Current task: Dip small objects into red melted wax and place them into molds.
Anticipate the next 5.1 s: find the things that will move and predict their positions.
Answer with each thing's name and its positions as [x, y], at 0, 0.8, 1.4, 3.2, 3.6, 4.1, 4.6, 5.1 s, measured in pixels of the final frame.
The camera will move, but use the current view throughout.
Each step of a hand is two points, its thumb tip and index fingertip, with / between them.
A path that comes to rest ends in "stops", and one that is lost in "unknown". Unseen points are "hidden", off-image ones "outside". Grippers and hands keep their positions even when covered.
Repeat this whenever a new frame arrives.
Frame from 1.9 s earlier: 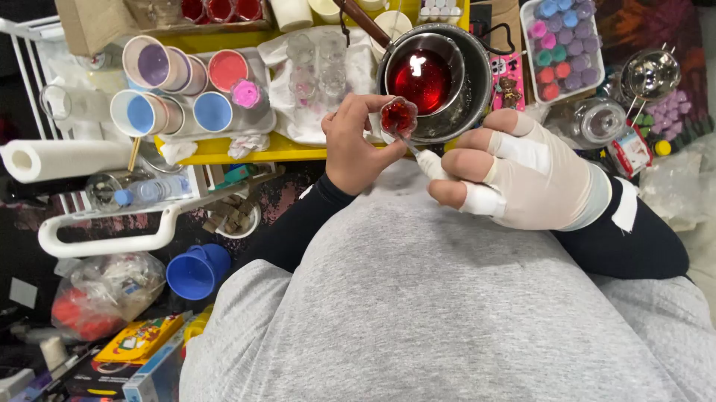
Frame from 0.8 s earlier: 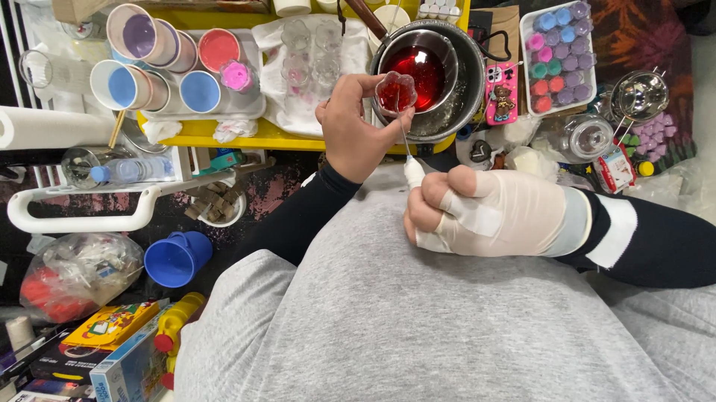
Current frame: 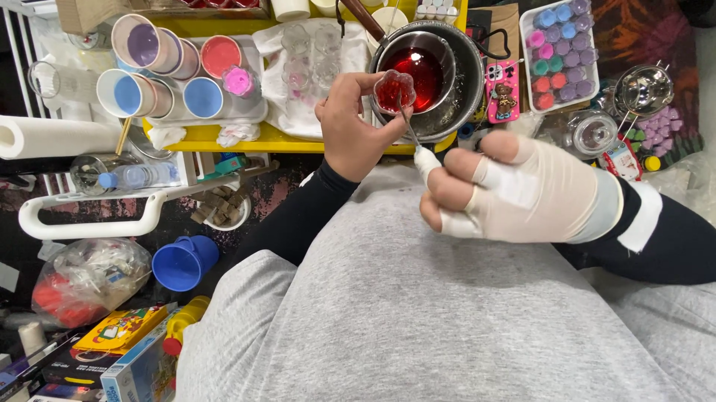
small flower-shaped glass of red wax: [394, 93] [401, 104] [335, 116] [335, 94] stops
thin metal spoon with white wrapped handle: [423, 156] [433, 158] [388, 123] [503, 105] [510, 107] [516, 93] [510, 91] [508, 93]
small steel saucepan with wooden handle: [414, 69] [414, 69] [414, 69] [446, 47] [448, 39] [451, 25] stops
left hand: [408, 113]/[384, 82] [410, 124]/[397, 89] [347, 131]/[324, 102] [397, 33]/outside [383, 23]/[374, 5] [381, 10]/outside [384, 8]/outside [382, 10]/outside
right hand: [460, 186]/[426, 196] [462, 187]/[442, 194] [408, 138]/[412, 128] [531, 122]/[539, 127] [543, 125]/[549, 126] [551, 113]/[557, 117] [544, 111]/[551, 111] [541, 114]/[545, 115]

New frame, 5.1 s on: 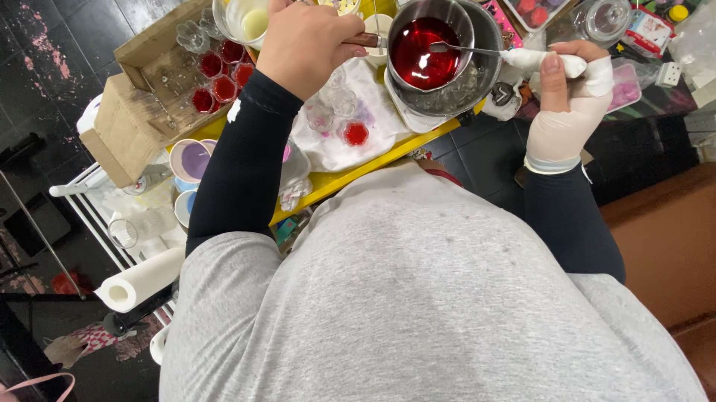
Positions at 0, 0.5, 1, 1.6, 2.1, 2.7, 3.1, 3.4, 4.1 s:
thin metal spoon with white wrapped handle: [508, 56] [503, 53] [477, 49] [435, 32] [413, 43] [424, 68] [424, 64] [395, 81] [408, 109]
small steel saucepan with wooden handle: [430, 42] [418, 43] [390, 50] [342, 44] [359, 55] [369, 54] [371, 57] [368, 60] [350, 83]
left hand: [361, 49]/[352, 38] [348, 51]/[339, 40] [320, 59]/[313, 51] [269, 59]/[267, 46] [296, 65]/[289, 55] [305, 63]/[299, 54] [310, 71]/[302, 57] [306, 76]/[301, 57] [301, 106]/[292, 96]
right hand: [551, 59]/[556, 57] [545, 57]/[552, 54] [520, 51]/[527, 46] [470, 40]/[481, 26] [433, 62]/[436, 54] [451, 79]/[453, 77] [454, 79]/[455, 73] [414, 93]/[419, 85] [437, 118]/[442, 108]

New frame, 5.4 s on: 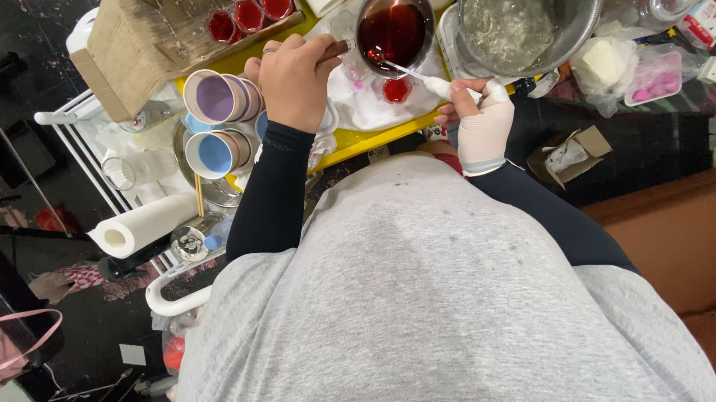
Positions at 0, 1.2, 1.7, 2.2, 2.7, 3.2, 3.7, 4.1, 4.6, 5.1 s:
thin metal spoon with white wrapped handle: [430, 83] [445, 119] [452, 108] [435, 72] [425, 80] [451, 92] [448, 103] [447, 102] [471, 67] [458, 60]
small steel saucepan with wooden handle: [395, 33] [389, 31] [387, 28] [383, 27] [384, 26] [384, 26] [384, 24] [387, 20] [395, 16] [397, 20]
right hand: [458, 84]/[459, 85] [469, 132]/[473, 127] [473, 126]/[479, 121] [458, 81]/[464, 76] [453, 81]/[455, 83] [484, 95]/[486, 98] [477, 108]/[479, 109] [465, 120]/[471, 115] [500, 82]/[507, 77] [471, 84]/[483, 77]

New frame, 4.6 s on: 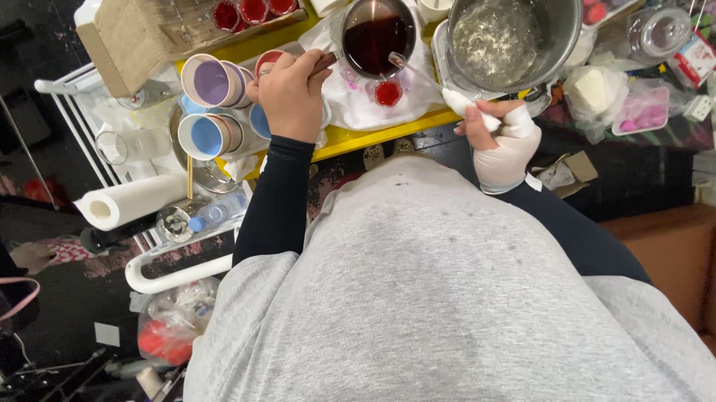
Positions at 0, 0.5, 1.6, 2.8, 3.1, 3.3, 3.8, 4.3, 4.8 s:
thin metal spoon with white wrapped handle: [446, 95] [435, 87] [410, 89] [430, 116] [418, 93] [403, 89] [415, 99] [418, 114] [425, 106]
small steel saucepan with wooden handle: [378, 39] [380, 44] [369, 43] [362, 39] [361, 41] [360, 45] [359, 41] stops
left hand: [325, 70]/[319, 58] [330, 74]/[323, 61] [317, 67]/[312, 54] [312, 68]/[306, 55] [311, 70]/[306, 57] [312, 75]/[307, 63] [310, 72]/[304, 58] stops
right hand: [473, 113]/[480, 108] [446, 112]/[458, 106] [433, 99]/[437, 98] [455, 127]/[461, 124] [434, 108]/[442, 106] [418, 101]/[426, 99] [442, 103]/[445, 103] [435, 127]/[441, 123] [447, 121]/[456, 117]

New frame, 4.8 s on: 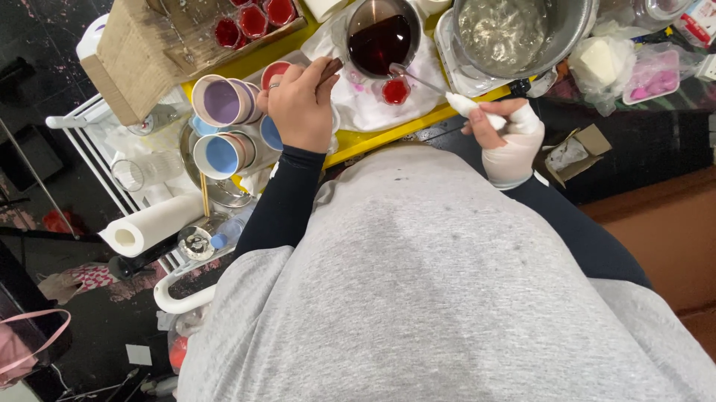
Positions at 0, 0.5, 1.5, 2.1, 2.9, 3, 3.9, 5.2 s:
thin metal spoon with white wrapped handle: [451, 98] [424, 84] [439, 108] [424, 83] [448, 105] [446, 105] [426, 77] [440, 87]
right hand: [475, 112]/[485, 107] [449, 87]/[452, 85] [455, 126]/[463, 121] [441, 93]/[450, 88] [475, 109]/[480, 107] [471, 114]/[477, 108] [443, 87]/[450, 83] [468, 90]/[472, 91]

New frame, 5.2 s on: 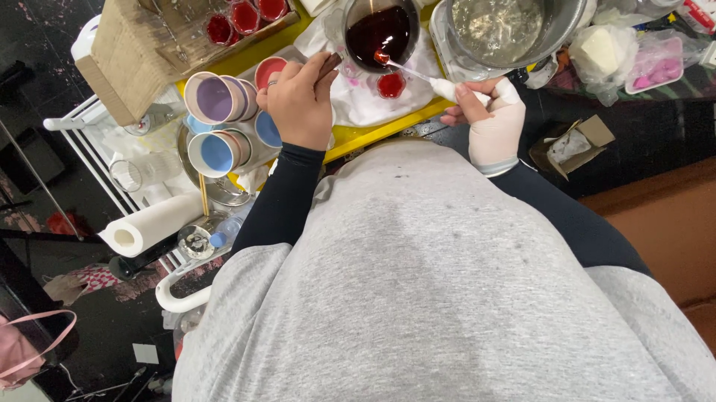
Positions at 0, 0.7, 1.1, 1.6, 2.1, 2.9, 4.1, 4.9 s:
thin metal spoon with white wrapped handle: [435, 84] [437, 106] [441, 91] [421, 72] [446, 88] [442, 104] [429, 69] [421, 75]
right hand: [464, 86]/[468, 87] [452, 125]/[461, 118] [459, 113]/[470, 106] [443, 77]/[447, 76] [475, 94]/[481, 95] [457, 122]/[465, 115] [438, 84]/[445, 79] [445, 78]/[445, 79]

